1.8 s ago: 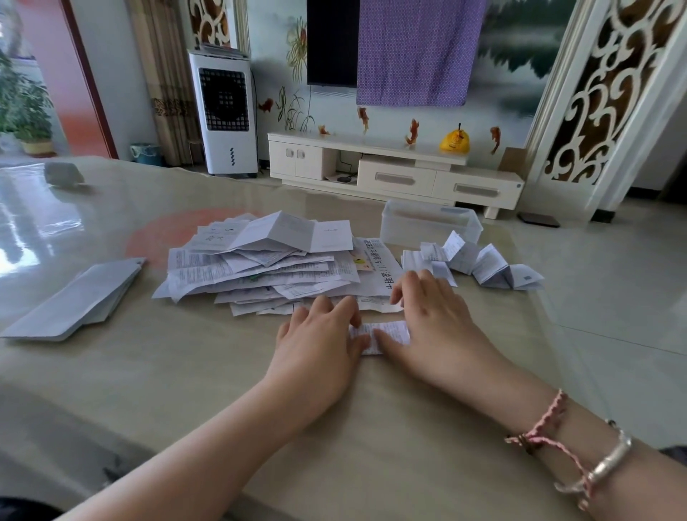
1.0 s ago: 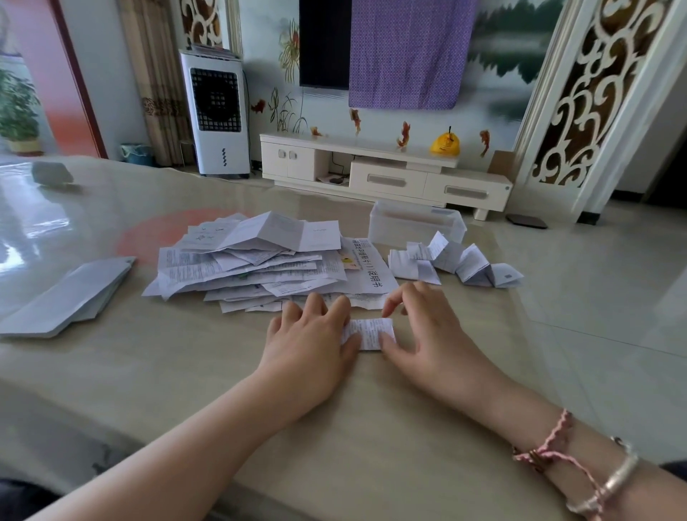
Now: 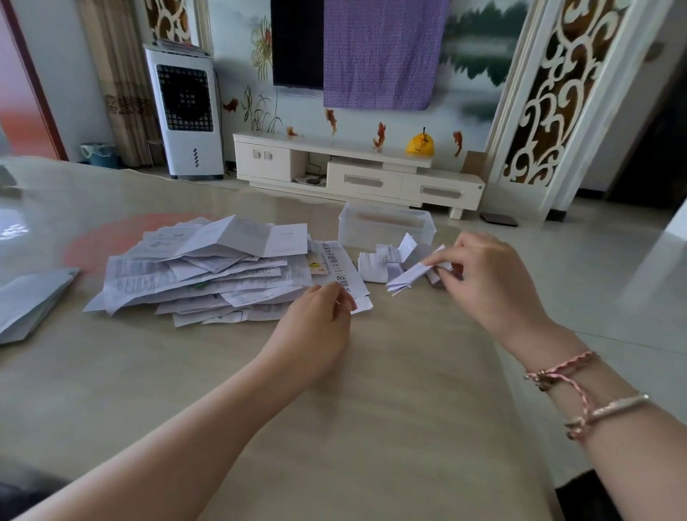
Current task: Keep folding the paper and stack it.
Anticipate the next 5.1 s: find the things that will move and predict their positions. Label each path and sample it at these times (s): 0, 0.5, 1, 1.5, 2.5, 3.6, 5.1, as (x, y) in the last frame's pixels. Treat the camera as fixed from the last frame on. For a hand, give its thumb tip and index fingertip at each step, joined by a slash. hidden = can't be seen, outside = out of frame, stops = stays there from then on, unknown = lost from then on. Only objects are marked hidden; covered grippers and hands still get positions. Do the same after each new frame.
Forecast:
white leaflet with dense small print: (413, 275) (425, 288) stops
white vivo quick-start guide: (245, 237) (245, 237) (245, 237) (214, 238) (236, 268) (199, 285) outside
left hand: (341, 295)/(353, 302) (310, 288)/(328, 288) (208, 279)/(225, 277) (132, 281)/(148, 278) (194, 229)/(223, 280) (175, 239)/(214, 270) (104, 281)/(86, 238)
right hand: (439, 273)/(426, 268) (457, 284)/(436, 270) (288, 262)/(290, 251) (227, 240)/(218, 234) (269, 255)/(262, 248) (215, 295)/(243, 251) (182, 261)/(175, 259)

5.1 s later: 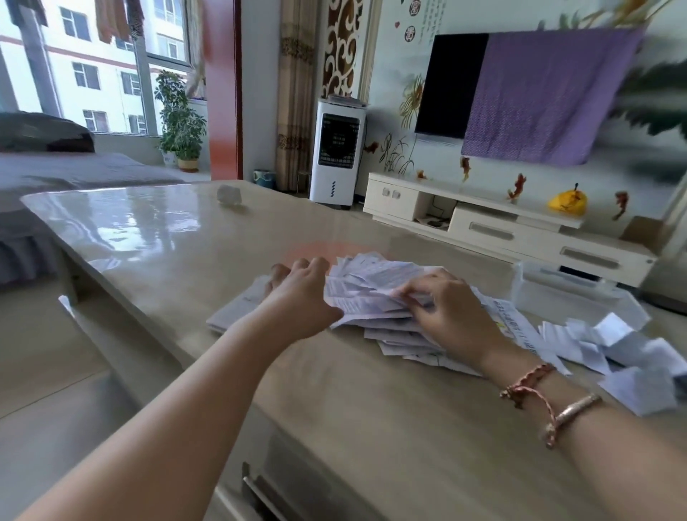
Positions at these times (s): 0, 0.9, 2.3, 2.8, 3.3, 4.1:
white vivo quick-start guide: (245, 303) (280, 314) stops
medicine leaflet with bold black title: (392, 288) (568, 422) (553, 427) (556, 423) (552, 423) (544, 406)
left hand: (340, 301)/(328, 263) (524, 396)/(513, 404) (531, 416)/(522, 390) (529, 415)/(520, 393) (524, 424)/(525, 397) (533, 401)/(514, 396)
right hand: (400, 298)/(393, 295) (578, 409)/(591, 426) (531, 434)/(567, 417) (579, 438)/(607, 423) (603, 448)/(617, 430) (573, 410)/(572, 418)

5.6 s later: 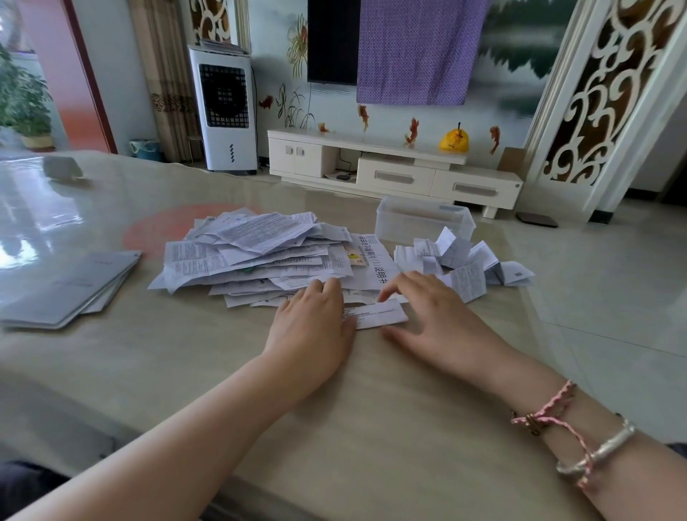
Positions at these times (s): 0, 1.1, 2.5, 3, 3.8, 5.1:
medicine leaflet with bold black title: (376, 315) (373, 332) (361, 339) (308, 289) (374, 251) hidden
leaflet with purple stripe: (266, 231) (266, 231) (266, 231) (266, 231) (266, 231) (340, 287)
left hand: (354, 305)/(341, 297) (358, 342)/(373, 329) (346, 332)/(344, 327) (305, 282)/(298, 277) (279, 254)/(283, 252) (301, 307)/(304, 291)
right hand: (382, 324)/(379, 302) (378, 325)/(373, 320) (369, 349)/(352, 329) (320, 300)/(311, 295) (378, 256)/(375, 251) (353, 290)/(360, 245)

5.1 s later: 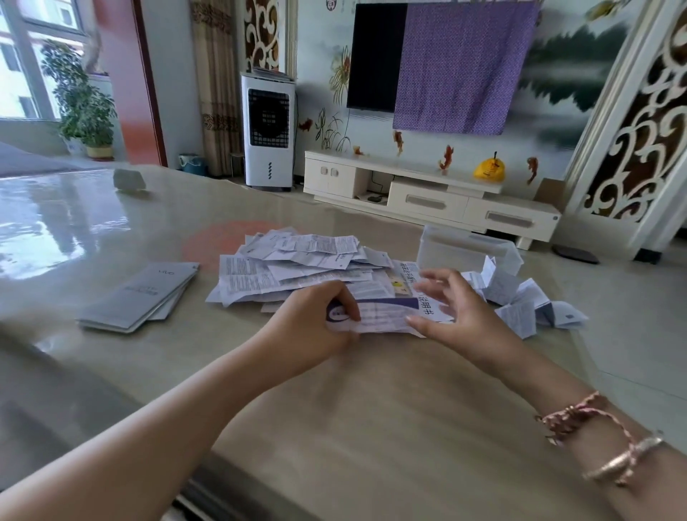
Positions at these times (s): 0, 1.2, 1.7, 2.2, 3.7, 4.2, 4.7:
leaflet with purple stripe: (384, 315) (403, 362) (400, 352) (404, 353) (404, 358) (402, 350) (393, 350)
left hand: (353, 333)/(358, 319) (394, 367)/(390, 349) (390, 359)/(389, 353) (390, 338)/(373, 313) (344, 344)/(388, 340) (394, 365)/(395, 352) (391, 356)/(384, 323)
right hand: (403, 320)/(412, 276) (407, 388)/(402, 349) (432, 353)/(437, 368) (419, 341)/(440, 333) (443, 369)/(410, 354) (403, 355)/(423, 355) (391, 356)/(409, 344)

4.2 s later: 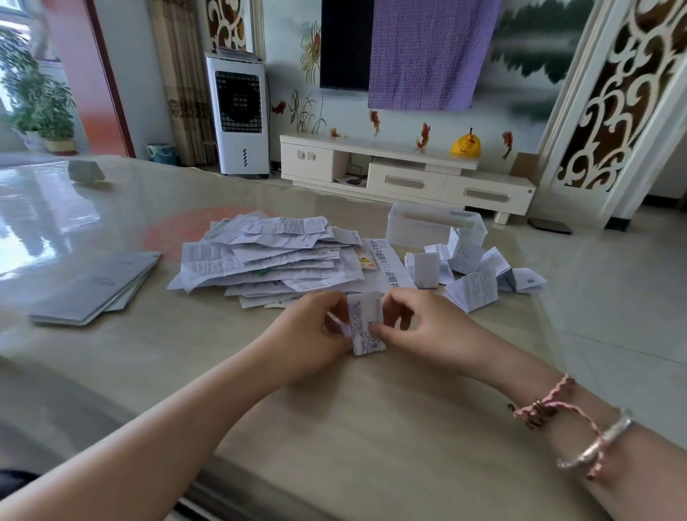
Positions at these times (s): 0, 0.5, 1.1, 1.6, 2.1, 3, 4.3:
leaflet with purple stripe: (365, 322) (356, 323) (362, 331) (361, 336) (360, 312) hidden (462, 283)
creased white leaflet with text columns: (288, 230) (288, 230) (288, 230) (288, 230) (288, 230) (288, 230) (238, 227)
left hand: (357, 337)/(357, 324) (352, 328)/(345, 297) (363, 343)/(354, 320) (367, 345)/(356, 321) (340, 306)/(353, 302) (306, 278)/(328, 274) (197, 254)/(209, 240)
right hand: (364, 326)/(382, 324) (353, 329)/(371, 317) (350, 344)/(369, 306) (370, 353)/(363, 328) (386, 321)/(372, 315) (449, 280)/(438, 288) (276, 224)/(272, 232)

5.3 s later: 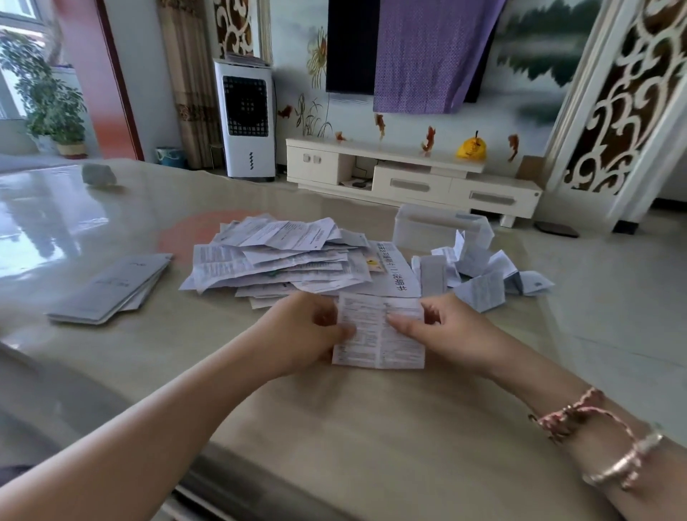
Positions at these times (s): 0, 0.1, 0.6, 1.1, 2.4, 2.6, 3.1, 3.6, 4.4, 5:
creased white leaflet with text columns: (379, 332) (379, 338) (376, 345) (377, 347) (383, 334) (385, 334) (369, 335) (355, 337) (360, 340) (365, 316)
left hand: (355, 327)/(347, 337) (356, 329)/(342, 327) (355, 328)/(356, 312) (359, 341)/(372, 315) (365, 316)/(350, 302) (364, 316)/(352, 307) (363, 337)/(363, 330) (334, 323)/(346, 304) (365, 344)/(350, 329) (322, 317)/(338, 301)
right hand: (384, 320)/(381, 328) (382, 327)/(392, 341) (389, 323)/(408, 323) (395, 339)/(381, 323) (390, 326)/(398, 307) (378, 348)/(377, 327) (376, 335)/(376, 329) (356, 337)/(352, 310) (366, 341)/(370, 320) (390, 324)/(374, 316)

